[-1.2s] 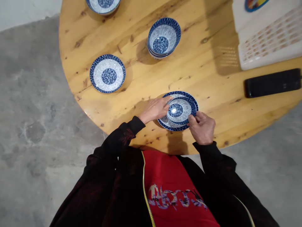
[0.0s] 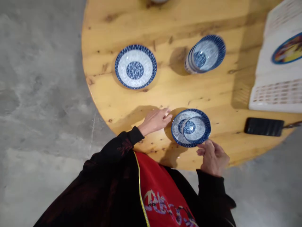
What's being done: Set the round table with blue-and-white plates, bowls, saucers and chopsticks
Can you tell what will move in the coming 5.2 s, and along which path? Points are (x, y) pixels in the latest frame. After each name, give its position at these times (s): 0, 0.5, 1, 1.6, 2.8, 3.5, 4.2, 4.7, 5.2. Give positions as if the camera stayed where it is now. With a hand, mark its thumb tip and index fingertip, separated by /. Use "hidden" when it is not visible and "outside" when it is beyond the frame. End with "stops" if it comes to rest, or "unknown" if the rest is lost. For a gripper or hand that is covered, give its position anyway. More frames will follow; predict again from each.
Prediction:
left hand: (171, 115)/(171, 115) (146, 138)/(147, 133) (140, 178)/(142, 170) (115, 176)/(121, 167) (78, 93)/(87, 94) (128, 36)/(132, 43) outside outside outside
right hand: (207, 140)/(204, 140) (171, 153)/(168, 147) (160, 181)/(157, 170) (136, 178)/(136, 166) (102, 110)/(105, 109) (148, 85)/(148, 88) (132, 84)/(132, 92) (129, 82)/(131, 89) (133, 86)/(135, 91)

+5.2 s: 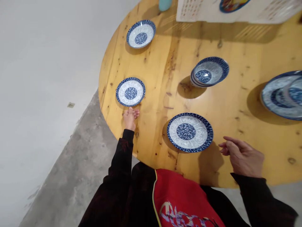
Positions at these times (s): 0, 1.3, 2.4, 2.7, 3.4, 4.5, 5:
blue-and-white bowl: (211, 71) (236, 61) (196, 130) (196, 130) (197, 130) (189, 131) (189, 131)
left hand: (131, 106)/(134, 110) (211, 67)/(218, 51) (180, 124)/(188, 121) (174, 123)/(182, 121) (179, 125)/(188, 127) (147, 165)/(152, 159) (147, 196)/(151, 186)

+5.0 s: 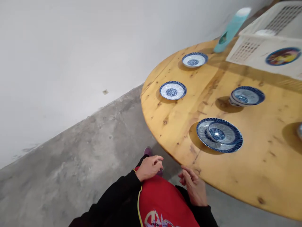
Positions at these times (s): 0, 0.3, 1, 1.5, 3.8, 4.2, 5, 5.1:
blue-and-white bowl: (247, 96) (247, 96) (247, 96) (247, 96) (248, 90) (247, 81) (175, 81) (174, 82)
left hand: (160, 164)/(164, 162) (150, 149)/(155, 148) (120, 113)/(125, 115) (129, 92)/(133, 96) (181, 68)/(181, 74) (179, 69)/(181, 74) (179, 79)/(175, 82) (178, 79)/(175, 83)
right hand: (182, 169)/(180, 168) (173, 155)/(173, 155) (130, 117)/(131, 119) (136, 93)/(136, 96) (243, 97)/(244, 101) (237, 89)/(244, 88) (171, 88)/(172, 91) (170, 88)/(171, 91)

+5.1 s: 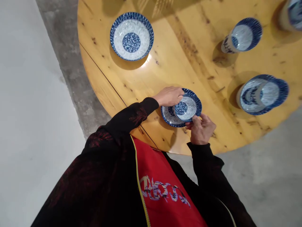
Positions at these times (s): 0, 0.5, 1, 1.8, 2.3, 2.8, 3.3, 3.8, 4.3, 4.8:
blue-and-white bowl: (244, 35) (244, 35) (244, 35) (244, 35) (244, 35) (221, 42) (181, 48) (126, 34) (128, 39) (129, 39)
left hand: (180, 97)/(179, 103) (178, 97)/(180, 101) (178, 99)/(182, 101) (170, 90)/(173, 90) (191, 68)/(193, 70) (206, 43)/(202, 45) (167, 46)/(162, 58) unknown
right hand: (193, 116)/(192, 114) (192, 118)/(190, 118) (190, 120)/(190, 120) (215, 101)/(213, 101) (233, 47)/(231, 51) (214, 59)/(215, 57) (183, 60)/(182, 66) (135, 48)/(136, 47) (135, 52)/(138, 51) (136, 52)/(138, 52)

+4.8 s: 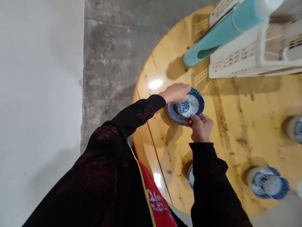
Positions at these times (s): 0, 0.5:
left hand: (183, 97)/(187, 97) (189, 89)/(187, 90)
right hand: (190, 116)/(192, 117) (205, 123)/(202, 124)

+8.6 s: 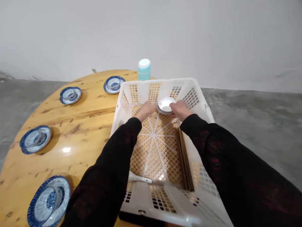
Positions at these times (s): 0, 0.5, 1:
stack of small white saucers: (166, 105) (166, 104) (139, 135)

